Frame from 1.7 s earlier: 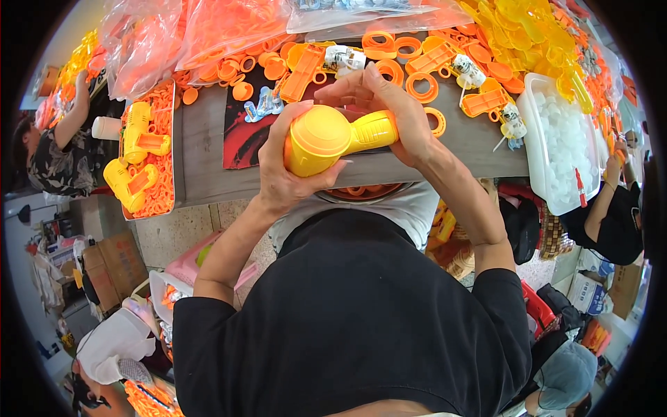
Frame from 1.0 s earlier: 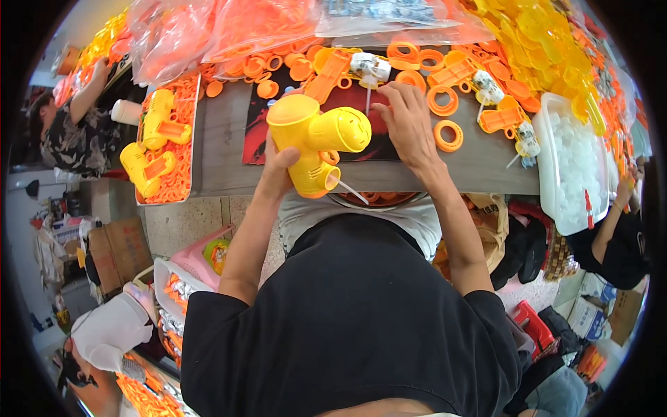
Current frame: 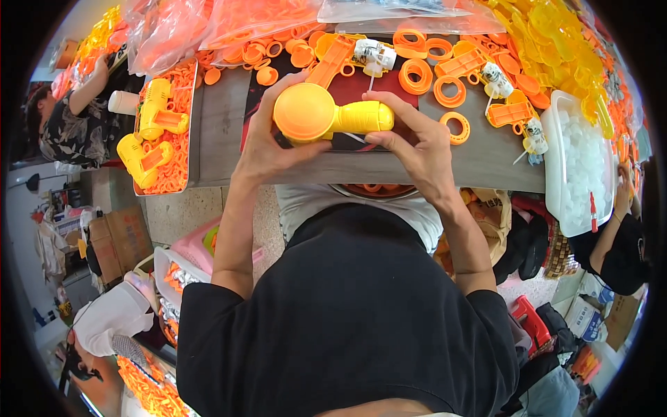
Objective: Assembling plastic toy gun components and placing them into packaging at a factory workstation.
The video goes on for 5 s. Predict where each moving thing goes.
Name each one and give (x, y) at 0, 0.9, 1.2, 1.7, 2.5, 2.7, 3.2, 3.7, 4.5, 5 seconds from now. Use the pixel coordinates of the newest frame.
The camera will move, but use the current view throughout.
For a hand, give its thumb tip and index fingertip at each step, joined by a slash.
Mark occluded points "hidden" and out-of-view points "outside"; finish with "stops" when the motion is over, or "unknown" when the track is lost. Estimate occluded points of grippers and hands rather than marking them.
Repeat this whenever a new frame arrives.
yellow toy bubble gun: (321, 115) (293, 129) (296, 131) (329, 153) (357, 151) (272, 163) (232, 173) (275, 120) (354, 106) (362, 102)
orange handle end cap: hidden (358, 111) (358, 117) (392, 142) (343, 147) (334, 148) (291, 153) (321, 147) (389, 172) (377, 181)
small orange ring: hidden hidden hidden hidden hidden hidden (272, 55) (338, 85) hidden hidden
left hand: (325, 149)/(303, 83) (311, 148)/(281, 99) (315, 150)/(291, 102) (342, 161)/(331, 125) (280, 133)/(296, 108) (248, 137)/(257, 126) (209, 161)/(212, 143) (296, 114)/(276, 86) (379, 108)/(334, 56) (381, 98)/(351, 59)
right hand: (372, 139)/(370, 99) (368, 93)/(345, 91) (358, 102)/(336, 92) (377, 73)/(327, 94) (409, 131)/(406, 143) (311, 136)/(311, 137) (275, 66)/(272, 60) (347, 94)/(337, 70) (376, 99)/(387, 86) (390, 100)/(370, 87)

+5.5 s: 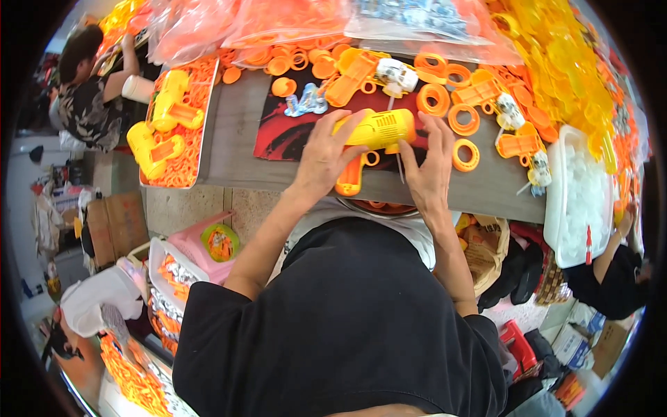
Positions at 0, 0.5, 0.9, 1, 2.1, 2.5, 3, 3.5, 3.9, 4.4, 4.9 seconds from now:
yellow toy bubble gun: (372, 133) (361, 134) (362, 135) (362, 135) (355, 139) (352, 141) (353, 138) (353, 138) (353, 138) (362, 134) (366, 133)
blue label sticker: hidden hidden hidden hidden hidden hidden hidden (301, 102) (318, 101) (395, 122) (374, 129)
left hand: (367, 153)/(361, 112) (324, 86)/(315, 83) (318, 94)/(313, 87) (346, 129)/(345, 118) (337, 129)/(345, 114) (351, 134)/(347, 116) (293, 102)/(297, 91) (285, 104)/(278, 98) (306, 112)/(301, 109) (350, 135)/(345, 121) (346, 139)/(344, 125)
right hand: (400, 144)/(415, 121) (387, 133)/(394, 115) (382, 94)/(384, 84) (370, 97)/(369, 92) (362, 125)/(359, 120) (360, 127)/(358, 121) (358, 131)/(355, 117) (357, 132)/(355, 119) (341, 104)/(345, 94) (409, 126)/(415, 123) (391, 133)/(399, 129)

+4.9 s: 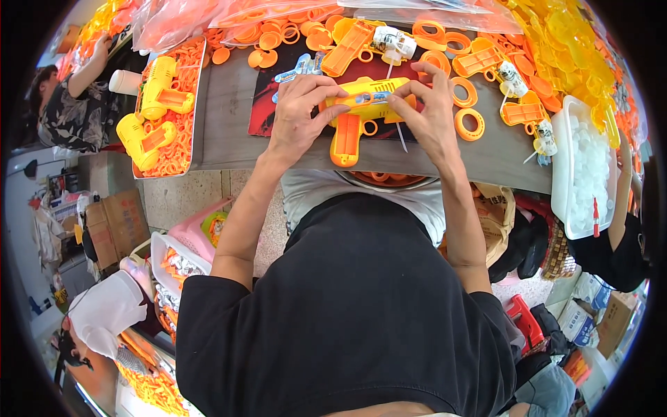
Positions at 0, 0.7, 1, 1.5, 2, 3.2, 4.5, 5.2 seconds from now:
yellow toy bubble gun: (365, 103) (357, 105) (361, 106) (362, 108) (374, 96) (371, 117) (376, 109) (372, 109)
clear bag of blue stickers: (412, 5) (412, 5) (412, 5) (412, 5) (412, 5) outside (424, 7) (424, 7)
blue label sticker: (373, 98) (350, 102) (361, 102) (352, 102) hidden hidden hidden hidden
orange handle end cap: (344, 163) (346, 165) (347, 165) (348, 166) (421, 141) (408, 162) stops
left hand: (344, 109)/(341, 95) (346, 114)/(343, 97) (342, 116)/(350, 103) (340, 120)/(354, 106) (360, 128)/(345, 66) outside (350, 130)/(347, 86) (375, 100)/(369, 81)
right hand: (391, 101)/(399, 97) (384, 112)/(361, 93) (396, 111)/(376, 91) (368, 99)/(372, 77) (401, 82)/(385, 64) (429, 25)/(435, 27) (410, 63)/(408, 52) (388, 96)/(392, 93)

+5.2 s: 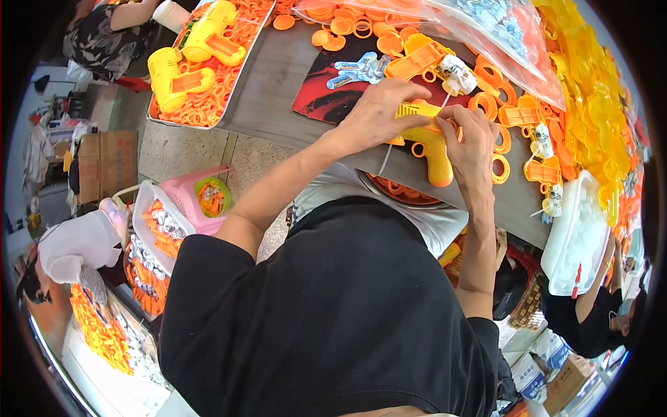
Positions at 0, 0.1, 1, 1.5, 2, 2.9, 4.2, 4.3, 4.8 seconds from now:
open gun half with white motor: (429, 62) (429, 62) (429, 62) (429, 62) (429, 62) (429, 62) (411, 123) stops
blue label sticker: hidden (367, 79) (448, 123) (468, 139) (433, 125) (431, 125) hidden hidden hidden
left hand: (426, 120)/(426, 100) (380, 89)/(372, 75) (445, 125)/(447, 105) (421, 130)/(425, 116) (419, 131)/(424, 118) (416, 132)/(424, 120) (399, 147)/(433, 106) (402, 157)/(431, 104) (405, 154)/(431, 98)
right hand: (439, 120)/(443, 118) (439, 118)/(443, 118) (463, 127)/(468, 122) (481, 143)/(485, 155) (445, 129)/(456, 133) (436, 131)/(441, 112) (519, 202)/(514, 195) (561, 160)/(563, 156) (594, 123)/(607, 132)

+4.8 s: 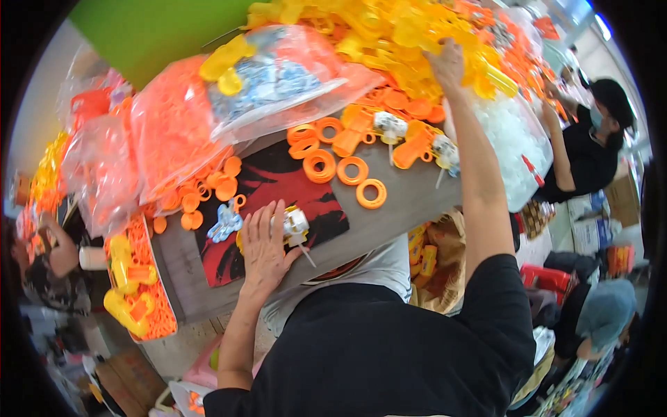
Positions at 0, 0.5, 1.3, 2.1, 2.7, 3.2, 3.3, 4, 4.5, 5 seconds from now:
yellow gun shell half: hidden hidden outside (467, 69) (239, 278) (286, 240) (287, 241) (301, 229) (251, 231) (214, 292)
left hand: (304, 251)/(280, 203) (300, 262)/(270, 217) (297, 269)/(261, 236) (279, 262)/(243, 234) (255, 258)/(231, 217) (283, 235)/(289, 197) (284, 234)/(288, 196) (283, 237)/(287, 201) (237, 244)/(232, 203) (242, 240)/(234, 208)
right hand: (427, 52)/(443, 43) (380, 41)/(401, 31) outside (472, 53)/(469, 51) (341, 219)/(337, 195) (313, 222)/(295, 186) (310, 225)/(294, 191) stops

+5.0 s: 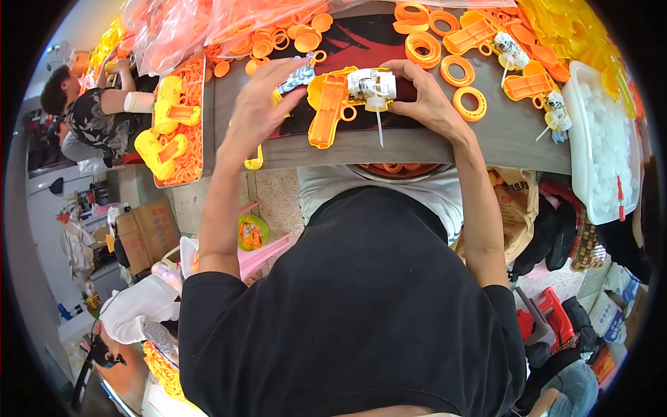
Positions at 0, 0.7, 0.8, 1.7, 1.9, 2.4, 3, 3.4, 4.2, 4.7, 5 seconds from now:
open gun half with white motor: (347, 96) (338, 91) (333, 89) (357, 101) (354, 101) (354, 104) (359, 105) stops
yellow gun shell half: (256, 130) (256, 130) (256, 130) (256, 130) (256, 130) (304, 94) (379, 91) (386, 93) (389, 90) (385, 91) (380, 88)
left hand: (303, 96)/(305, 59) (339, 90)/(357, 62) (329, 89)/(347, 60) (347, 99)/(349, 52) (265, 114)/(249, 85) (320, 116)/(309, 67) (359, 111)/(378, 74) (357, 114)/(373, 81) (355, 115)/(370, 80) (348, 119)/(377, 77) (358, 115)/(381, 69)
right hand: (391, 105)/(385, 69) (365, 104)/(366, 63) (352, 103)/(358, 61) (403, 119)/(398, 77) (402, 120)/(395, 78) (403, 116)/(397, 77) (397, 114)/(397, 78) (395, 118)/(395, 82) (393, 116)/(395, 83) (391, 119)/(393, 80) (375, 103)/(387, 68)

